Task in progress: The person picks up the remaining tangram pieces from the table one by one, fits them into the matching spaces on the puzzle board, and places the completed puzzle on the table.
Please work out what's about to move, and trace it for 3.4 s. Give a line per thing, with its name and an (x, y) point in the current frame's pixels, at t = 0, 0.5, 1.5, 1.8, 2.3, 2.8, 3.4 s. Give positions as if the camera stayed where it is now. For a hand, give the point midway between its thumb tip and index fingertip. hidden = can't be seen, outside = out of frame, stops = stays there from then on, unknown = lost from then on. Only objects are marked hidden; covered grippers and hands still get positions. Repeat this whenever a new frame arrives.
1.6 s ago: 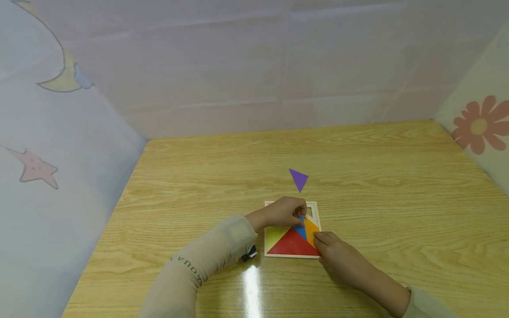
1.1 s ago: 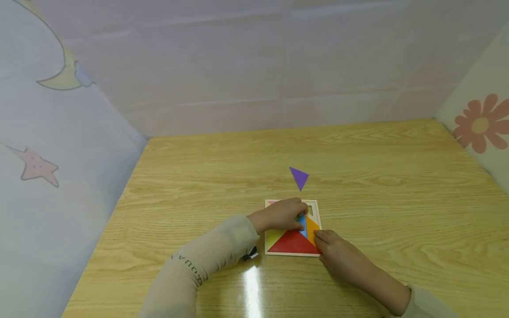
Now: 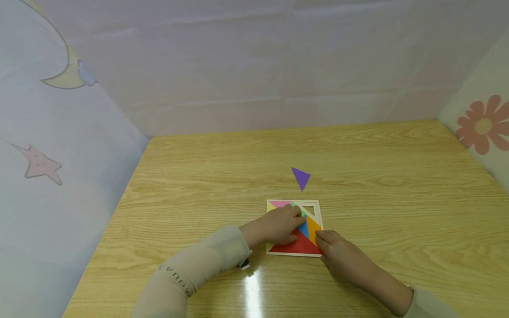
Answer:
right hand: (323, 249) (325, 247) (326, 239) (326, 226) (324, 210) (321, 197) (318, 188)

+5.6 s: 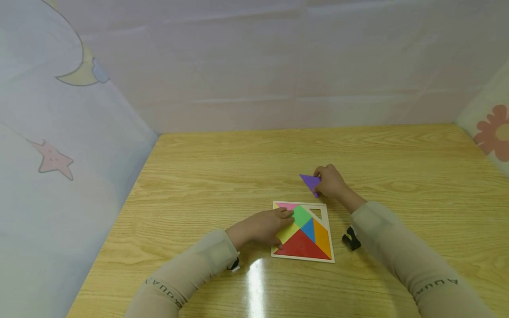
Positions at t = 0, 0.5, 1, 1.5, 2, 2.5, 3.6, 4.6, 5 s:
purple triangle tangram piece: (313, 183) (316, 184) (318, 186) (318, 190) (317, 195) (318, 198) (319, 206) (318, 212) (318, 212)
right hand: (321, 185) (326, 182) (327, 183) (328, 188) (327, 192) (327, 196) (327, 204) (326, 210) (326, 210)

